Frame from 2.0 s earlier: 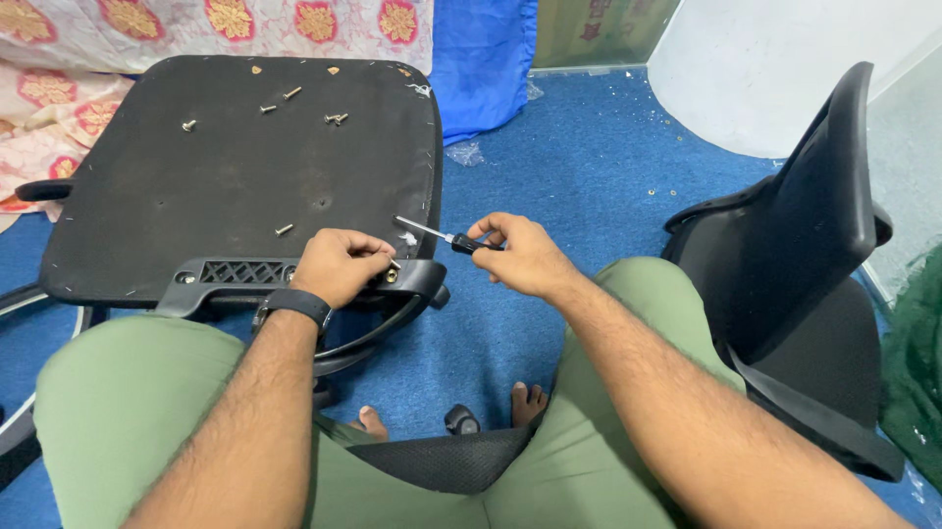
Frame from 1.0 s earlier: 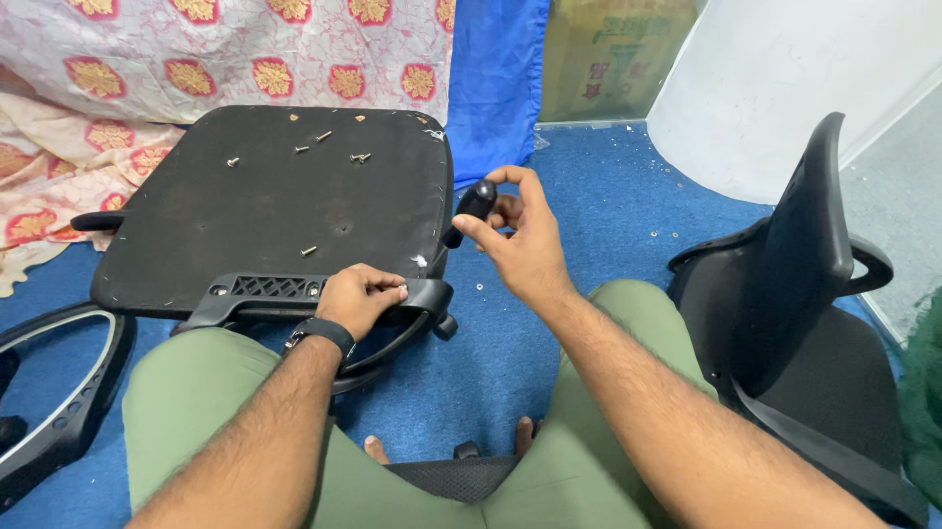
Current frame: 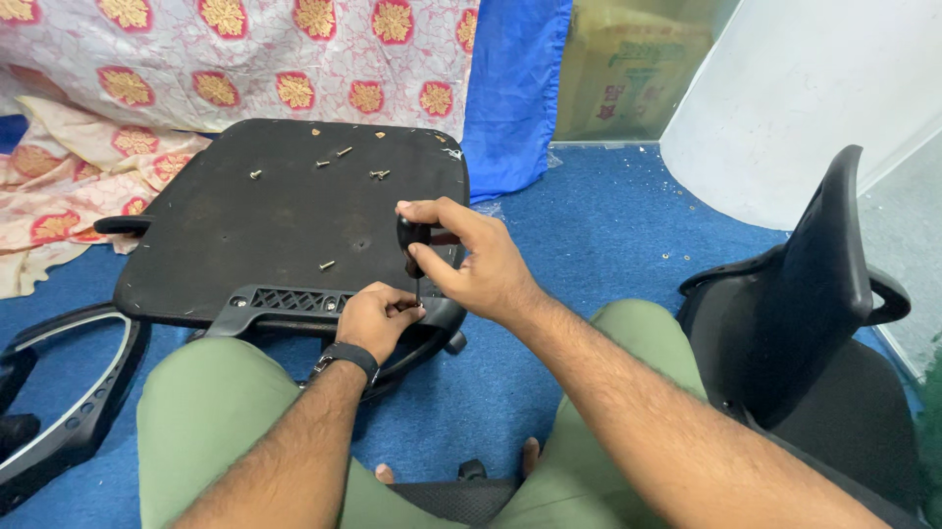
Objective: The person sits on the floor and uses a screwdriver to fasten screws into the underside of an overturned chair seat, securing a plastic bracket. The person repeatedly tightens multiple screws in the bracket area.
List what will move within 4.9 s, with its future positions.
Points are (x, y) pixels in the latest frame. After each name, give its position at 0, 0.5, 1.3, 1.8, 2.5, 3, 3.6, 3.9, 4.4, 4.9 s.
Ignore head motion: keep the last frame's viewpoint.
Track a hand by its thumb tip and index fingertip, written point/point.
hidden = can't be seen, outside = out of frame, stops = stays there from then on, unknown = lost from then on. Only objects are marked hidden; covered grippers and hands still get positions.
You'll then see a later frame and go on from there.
left hand: (421, 314)/(413, 304) (423, 315)/(411, 304) (418, 310)/(412, 303) (419, 310)/(413, 305) (418, 307)/(412, 303) (423, 310)/(409, 305) (423, 311)/(414, 300) (422, 309)/(416, 300) (415, 308)/(409, 284) (422, 308)/(412, 283)
right hand: (415, 250)/(404, 208) (407, 254)/(406, 214) (404, 254)/(420, 215) (387, 255)/(412, 221) (398, 248)/(405, 217) (404, 242)/(419, 211) (398, 234)/(420, 209) (399, 247)/(427, 215) (393, 242)/(423, 213) (392, 240)/(418, 212)

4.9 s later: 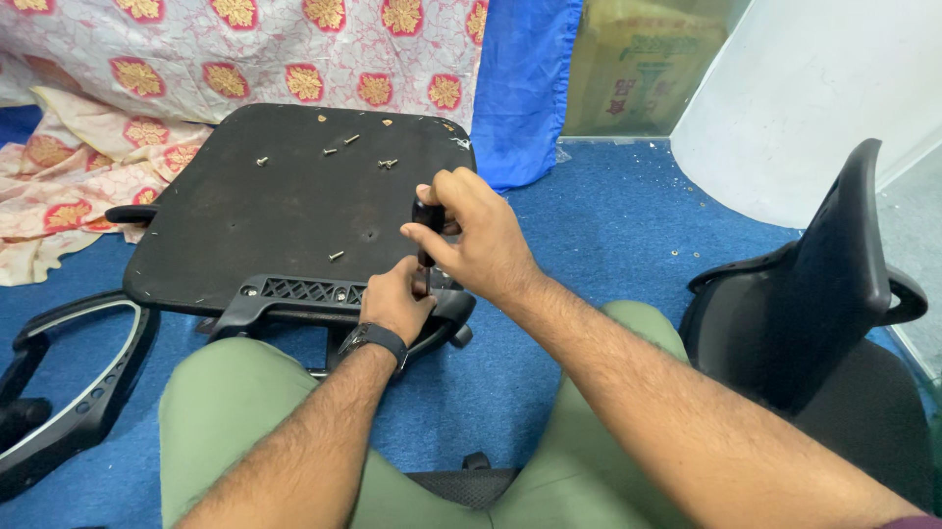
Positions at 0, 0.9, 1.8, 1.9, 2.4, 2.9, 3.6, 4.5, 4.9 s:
left hand: (434, 299)/(424, 274) (432, 303)/(427, 284) (431, 300)/(428, 278) (428, 300)/(429, 278) (433, 302)/(426, 288) (434, 307)/(423, 289) (432, 299)/(423, 280) (434, 304)/(424, 284) (436, 299)/(427, 294)
right hand: (408, 230)/(434, 202) (406, 229)/(424, 198) (394, 223)/(422, 199) (393, 224)/(427, 199) (404, 228)/(428, 203) (413, 228)/(424, 200) (408, 228)/(432, 198) (427, 227)/(442, 191) (409, 230)/(440, 199)

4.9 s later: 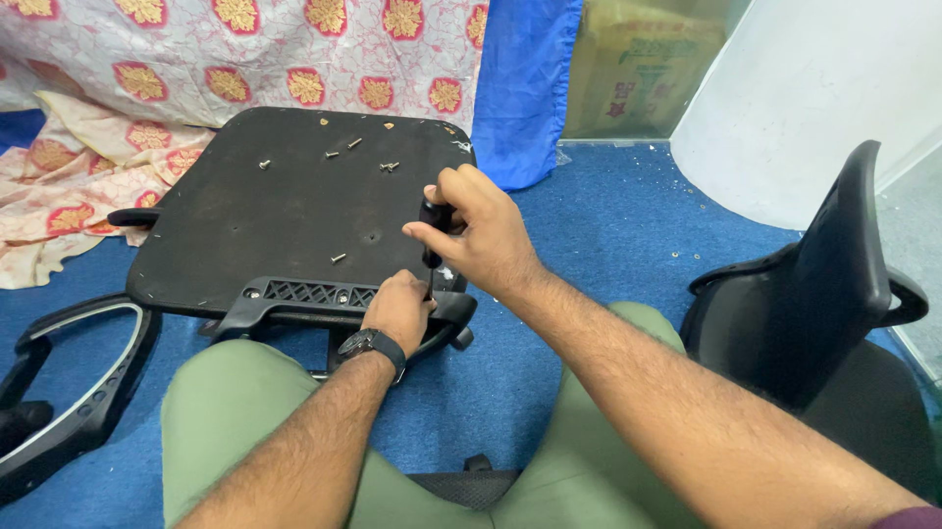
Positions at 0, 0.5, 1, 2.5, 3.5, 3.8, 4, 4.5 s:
left hand: (436, 301)/(427, 296) (436, 300)/(425, 296) (438, 303)/(426, 289) (437, 303)/(423, 288) (426, 303)/(426, 279) stops
right hand: (409, 232)/(440, 201) (414, 226)/(443, 196) (423, 227)/(440, 199) (423, 225)/(427, 188) (415, 230)/(448, 201) (424, 221)/(442, 194) (422, 224)/(445, 200) (420, 229)/(444, 203)

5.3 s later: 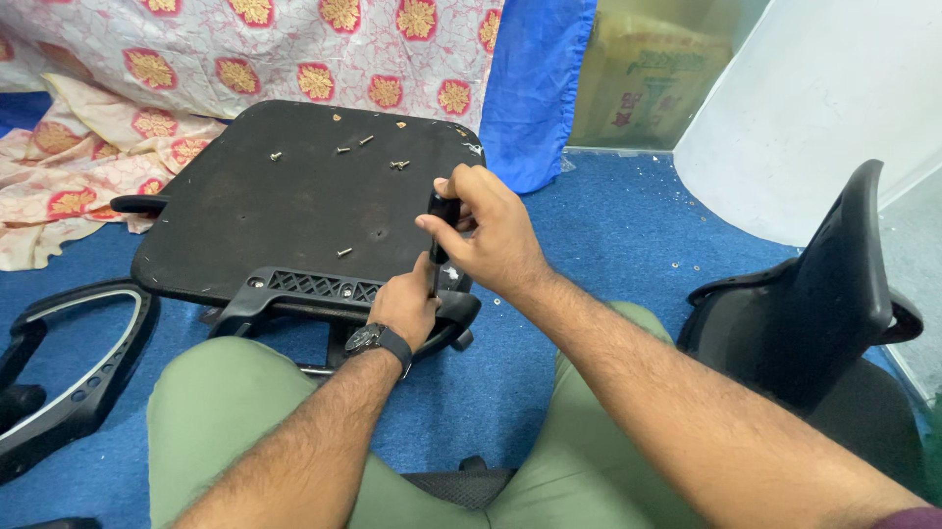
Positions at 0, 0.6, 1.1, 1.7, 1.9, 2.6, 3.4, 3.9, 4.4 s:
right hand: (424, 224)/(448, 196) (431, 223)/(462, 204) (437, 227)/(448, 202) (436, 227)/(445, 198) (429, 225)/(460, 206) (419, 236)/(444, 207) (434, 225)/(454, 205) (435, 223)/(468, 210) (431, 221)/(447, 205)

